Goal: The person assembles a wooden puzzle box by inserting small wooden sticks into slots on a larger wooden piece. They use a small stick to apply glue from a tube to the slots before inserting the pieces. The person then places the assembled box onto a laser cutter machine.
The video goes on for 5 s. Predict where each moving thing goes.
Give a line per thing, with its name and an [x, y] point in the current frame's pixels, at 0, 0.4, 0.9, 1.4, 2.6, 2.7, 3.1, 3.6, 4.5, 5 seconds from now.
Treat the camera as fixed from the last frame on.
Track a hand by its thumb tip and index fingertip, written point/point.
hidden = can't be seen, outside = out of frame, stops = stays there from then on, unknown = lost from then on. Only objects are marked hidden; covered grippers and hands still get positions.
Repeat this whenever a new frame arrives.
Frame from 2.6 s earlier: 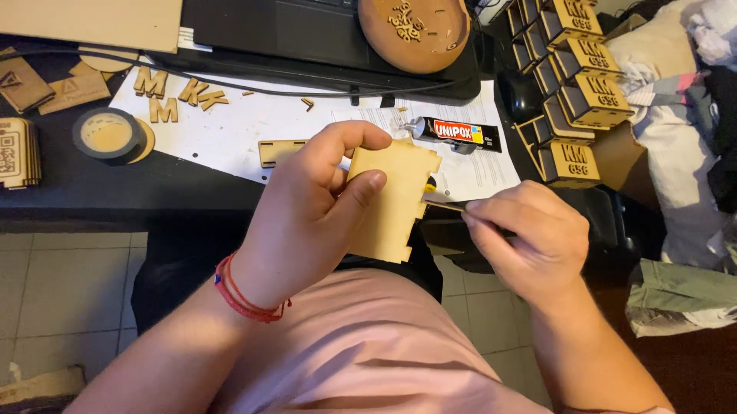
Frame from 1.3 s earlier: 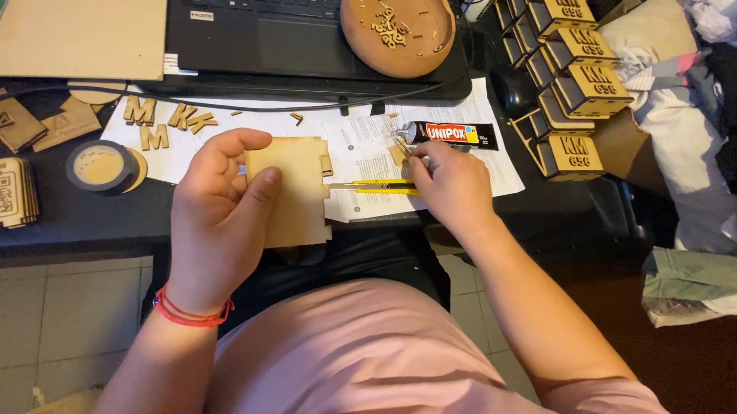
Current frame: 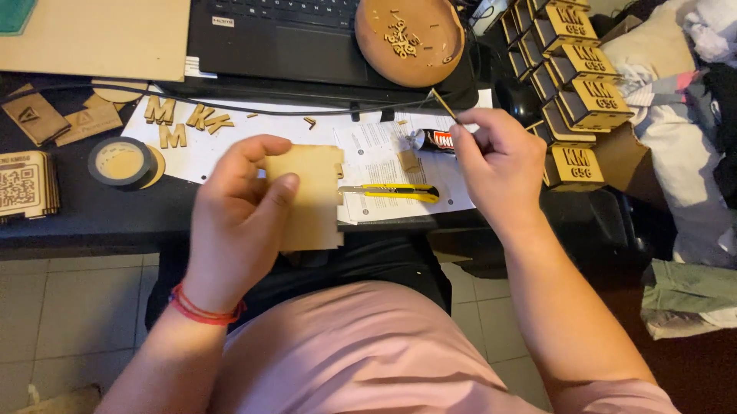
tabbed wooden panel: [302, 197] [368, 199] [336, 184] [354, 191] [366, 207] [368, 208] [371, 209] [375, 212] [370, 206] [387, 177]
thin wooden glue stick: [448, 110] [441, 159] [451, 118] [496, 96] [440, 162] [443, 155] [437, 181] [453, 155] [442, 205] [435, 233]
left hand: [289, 178]/[289, 154] [351, 178]/[358, 151] [324, 163]/[326, 140] [332, 166]/[334, 138] [353, 184]/[358, 151] [355, 186]/[361, 152] [358, 185]/[364, 153] [363, 188]/[367, 154] [357, 185]/[364, 155] [372, 155]/[380, 117]
right hand: [460, 130]/[458, 124] [453, 174]/[455, 167] [470, 125]/[463, 146] [526, 93]/[514, 143] [459, 161]/[467, 182] [464, 156]/[470, 179] [457, 177]/[465, 201] [470, 155]/[476, 188] [634, 57]/[646, 97] [456, 237]/[461, 239]

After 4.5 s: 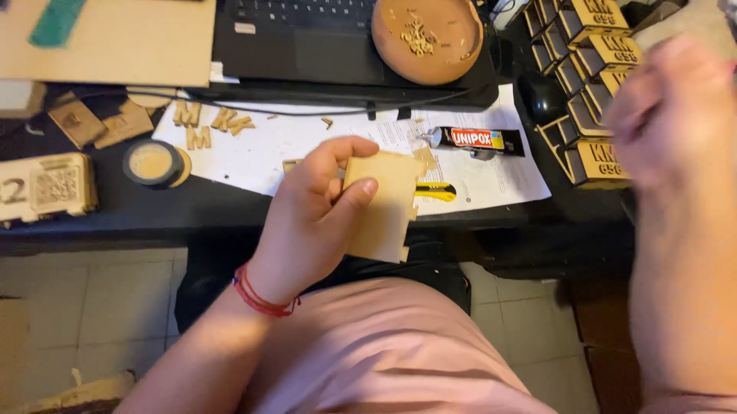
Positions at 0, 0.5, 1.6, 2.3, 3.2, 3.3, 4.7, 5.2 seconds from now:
tabbed wooden panel: [380, 205] [396, 176] [401, 175] [406, 178] [411, 196] [412, 198] [401, 193] [395, 198]
thin wooden glue stick: [453, 204] [446, 232] [452, 238] [453, 249] [466, 222] [465, 226] [443, 258] [438, 264]
left hand: [366, 184]/[374, 155] [380, 155]/[388, 117] [387, 154]/[397, 115] [392, 156]/[403, 119] [399, 166]/[408, 134] [400, 167]/[410, 136] [411, 161]/[420, 137] [413, 164]/[419, 138]
right hand: [661, 46]/[675, 88] [468, 236]/[473, 238] [475, 242]/[480, 247] [473, 248]/[484, 260] [485, 225]/[486, 228] [480, 228]/[481, 231] [466, 269]/[465, 279] [466, 277]/[462, 284]

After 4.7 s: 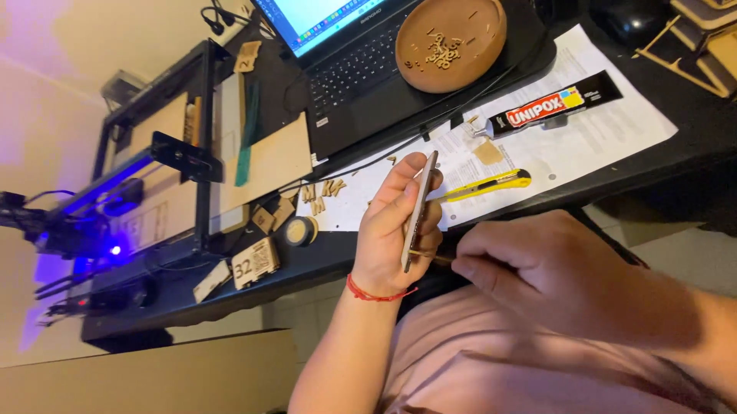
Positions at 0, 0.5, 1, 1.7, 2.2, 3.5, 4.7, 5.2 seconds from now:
tabbed wooden panel: [419, 212] [409, 218] [405, 219] [387, 213] [392, 212] [403, 221] [406, 241] [409, 244]
thin wooden glue stick: [440, 259] [432, 265] [452, 254] [454, 263] [459, 246] [449, 259] [447, 232] [452, 225]
left hand: [416, 185]/[423, 162] [412, 189]/[417, 165] [392, 192]/[390, 168] [360, 199]/[347, 175] [364, 199]/[351, 174] [385, 199]/[377, 175] [394, 210]/[395, 183] [399, 213]/[401, 187]
right hand: [461, 264]/[471, 272] [459, 271]/[468, 277] [475, 265]/[485, 264] [469, 269]/[477, 257] [474, 252]/[484, 247] [467, 256]/[466, 251] [459, 236]/[458, 238] [463, 227]/[462, 230]

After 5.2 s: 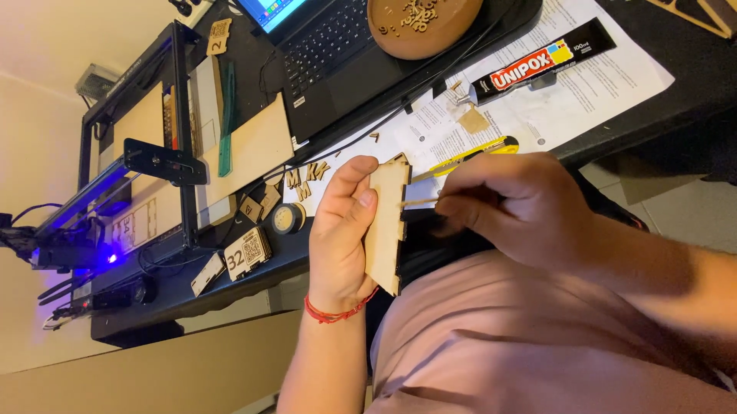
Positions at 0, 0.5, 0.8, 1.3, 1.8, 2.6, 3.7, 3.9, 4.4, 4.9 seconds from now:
tabbed wooden panel: [386, 224] [386, 224] [388, 226] [389, 228] [384, 214] [398, 224] [398, 231] [396, 230] [390, 232] [327, 218]
thin wooden glue stick: [425, 202] [431, 197] [429, 195] [428, 223] [440, 217] [435, 197] [441, 192] [445, 190] [476, 154] hidden
left hand: [371, 193]/[374, 165] [371, 193]/[373, 164] [373, 193]/[375, 163] [377, 196]/[377, 167] [361, 195]/[350, 166] [379, 195]/[374, 168] [382, 198]/[381, 169] [383, 198]/[384, 169] [372, 200]/[367, 165] [312, 209]/[300, 195]
right hand: [436, 204]/[437, 207] [447, 201]/[449, 202] [451, 200]/[453, 208] [445, 231]/[453, 225] [459, 220]/[471, 209] [449, 201]/[455, 199] [456, 194]/[460, 197] [466, 196]/[464, 194] [504, 150]/[502, 148] unknown

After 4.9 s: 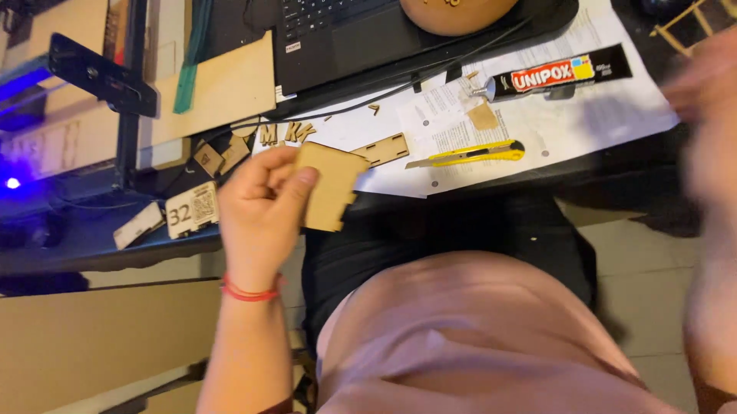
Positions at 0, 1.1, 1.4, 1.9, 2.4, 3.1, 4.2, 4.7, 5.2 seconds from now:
tabbed wooden panel: [328, 186] [356, 123] [362, 131] stops
left hand: [314, 172]/[302, 152] [351, 126]/[355, 98] [340, 134]/[345, 139] [343, 139]/[343, 145] [342, 140]/[337, 148] [345, 142]/[339, 148] [350, 147]/[334, 155] [347, 142]/[332, 154] [349, 140]/[328, 159]

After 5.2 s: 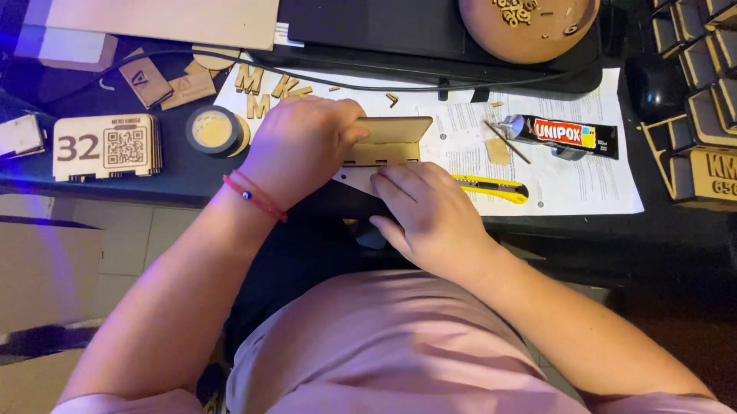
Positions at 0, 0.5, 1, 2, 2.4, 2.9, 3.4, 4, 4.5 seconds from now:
tabbed wooden panel: [387, 130] [383, 129] [381, 130] [353, 59] [444, 205] [503, 302] [497, 327] [445, 288] [374, 241]
narrow slotted wooden base: [381, 154] [381, 154] [381, 154] [360, 90] [446, 140] [484, 206] [478, 229] [434, 221] [368, 202]
left hand: [367, 128]/[335, 141] [359, 130]/[336, 135] [357, 130]/[342, 139] [311, 79]/[315, 78] [380, 210]/[408, 206] [482, 400]/[478, 219] [478, 411]/[463, 246] [435, 356]/[423, 232] [344, 236]/[329, 194]
right hand: [372, 219]/[375, 185] [414, 129]/[420, 127] [409, 130]/[415, 126] [382, 219]/[384, 189] [470, 291]/[501, 142] [568, 407]/[552, 209] outside/[543, 237] [481, 354]/[474, 228] [431, 298]/[408, 201]

